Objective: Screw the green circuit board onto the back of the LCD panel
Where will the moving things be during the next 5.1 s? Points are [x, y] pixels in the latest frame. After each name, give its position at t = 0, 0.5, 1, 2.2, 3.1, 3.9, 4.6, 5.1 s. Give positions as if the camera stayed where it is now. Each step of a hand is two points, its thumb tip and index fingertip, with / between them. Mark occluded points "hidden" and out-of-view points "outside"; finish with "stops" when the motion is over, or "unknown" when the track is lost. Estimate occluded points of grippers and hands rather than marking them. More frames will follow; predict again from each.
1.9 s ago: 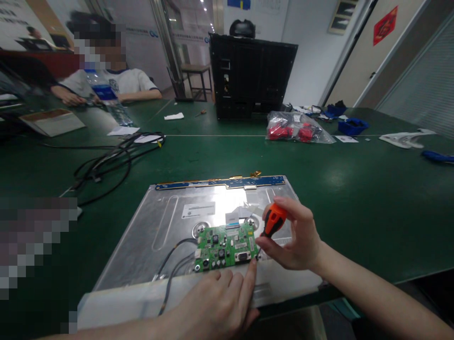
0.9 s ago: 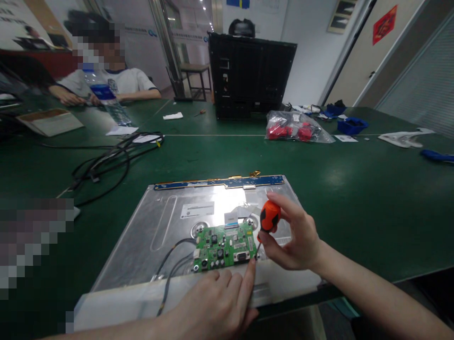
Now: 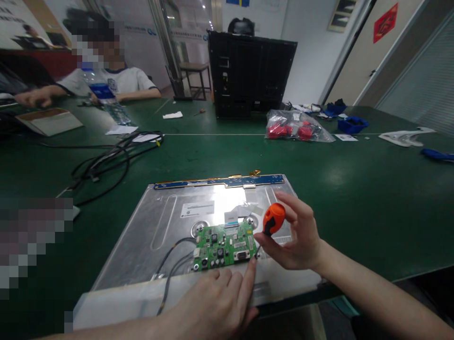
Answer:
right hand: [261, 237]/[280, 197] [266, 238]/[271, 202] [256, 242]/[268, 198] [253, 242]/[262, 202] [262, 237]/[270, 194] [264, 239]/[272, 197] [264, 238]/[272, 199] [266, 242]/[276, 204]

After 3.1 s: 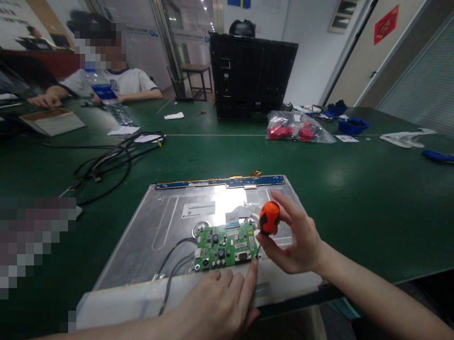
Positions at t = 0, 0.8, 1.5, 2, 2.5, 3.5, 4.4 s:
right hand: [264, 237]/[272, 195] [265, 240]/[274, 198] [265, 238]/[274, 200] [268, 243]/[278, 204] [266, 239]/[281, 195] [260, 242]/[268, 194] [257, 237]/[263, 195]

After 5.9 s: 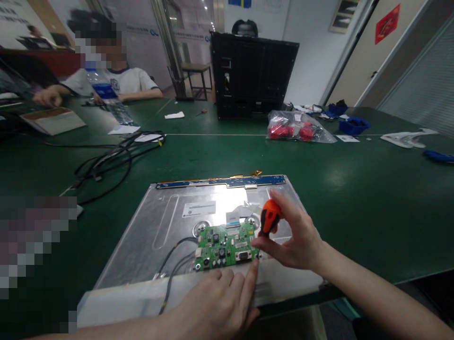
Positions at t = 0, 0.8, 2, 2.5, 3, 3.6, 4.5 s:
orange and black screwdriver: [269, 221] [271, 223] [274, 220] [272, 222] [273, 224] [276, 224] [278, 225]
right hand: [257, 239]/[271, 192] [268, 241]/[274, 201] [260, 237]/[277, 193] [265, 238]/[274, 202] [271, 244]/[275, 202] [267, 237]/[275, 197] [267, 237]/[276, 199]

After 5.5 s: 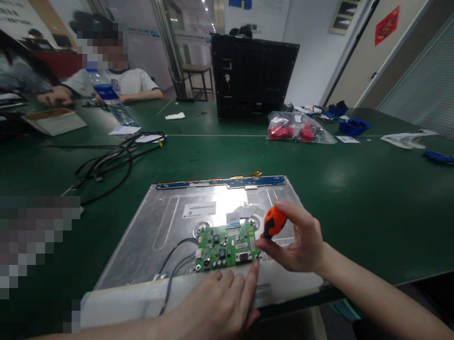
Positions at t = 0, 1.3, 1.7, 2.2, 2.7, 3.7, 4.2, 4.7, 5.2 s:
orange and black screwdriver: [272, 225] [277, 230] [281, 228] [277, 228] [275, 225] [278, 225] [276, 223] [284, 224] [277, 230]
left hand: [253, 304]/[257, 268] [254, 304]/[257, 268] [254, 303]/[258, 266] [253, 305]/[256, 268] [253, 305]/[257, 269] [253, 305]/[257, 269] [253, 305]/[257, 268] [254, 270]/[250, 275] [255, 261]/[257, 260]
right hand: [262, 242]/[277, 201] [269, 242]/[279, 207] [275, 246]/[288, 204] [268, 239]/[285, 201] [261, 243]/[276, 199] [271, 240]/[284, 202] [262, 239]/[278, 198] [275, 242]/[285, 199] [268, 244]/[277, 202]

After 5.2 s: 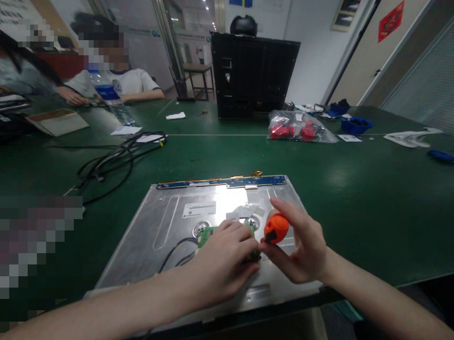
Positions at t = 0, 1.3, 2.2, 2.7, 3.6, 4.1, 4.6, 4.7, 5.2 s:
orange and black screwdriver: [275, 230] [275, 231] [279, 231] [276, 235] [277, 238] [279, 241] [280, 239] [280, 240] [284, 238]
right hand: [267, 245]/[275, 203] [273, 249]/[279, 210] [275, 247]/[275, 204] [271, 248]/[279, 211] [272, 248]/[280, 218] [273, 249]/[284, 222] [272, 249]/[283, 221] [272, 250]/[284, 223] [275, 247]/[291, 220]

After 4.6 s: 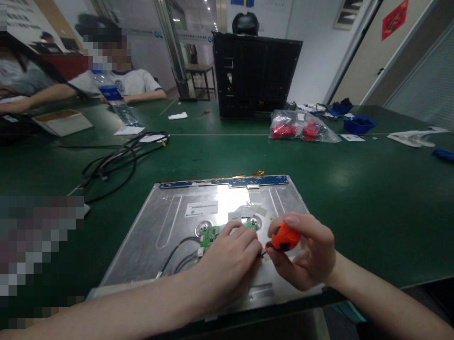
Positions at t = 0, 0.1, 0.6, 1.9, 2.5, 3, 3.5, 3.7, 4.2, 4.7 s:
orange and black screwdriver: [283, 239] [283, 240] [287, 237] [289, 234] [294, 232] [290, 199] [286, 224] [286, 235] [298, 226] [319, 214]
silver LCD panel with green circuit board: [216, 237] [216, 237] [216, 237] [216, 237] [216, 237] [216, 237] [216, 239] [216, 240] [242, 232] [287, 221]
left hand: [254, 256]/[259, 259] [255, 256]/[259, 258] [253, 253]/[260, 257] [257, 254]/[259, 259] [254, 259]/[260, 260] [218, 223]/[212, 230] unknown
right hand: [275, 248]/[286, 220] [275, 250]/[287, 222] [277, 246]/[295, 219] [274, 246]/[296, 216] [278, 242]/[303, 213] [281, 205]/[292, 175] [285, 225]/[278, 216] [284, 236]/[280, 233] [290, 222]/[292, 231] [315, 212]/[310, 212]

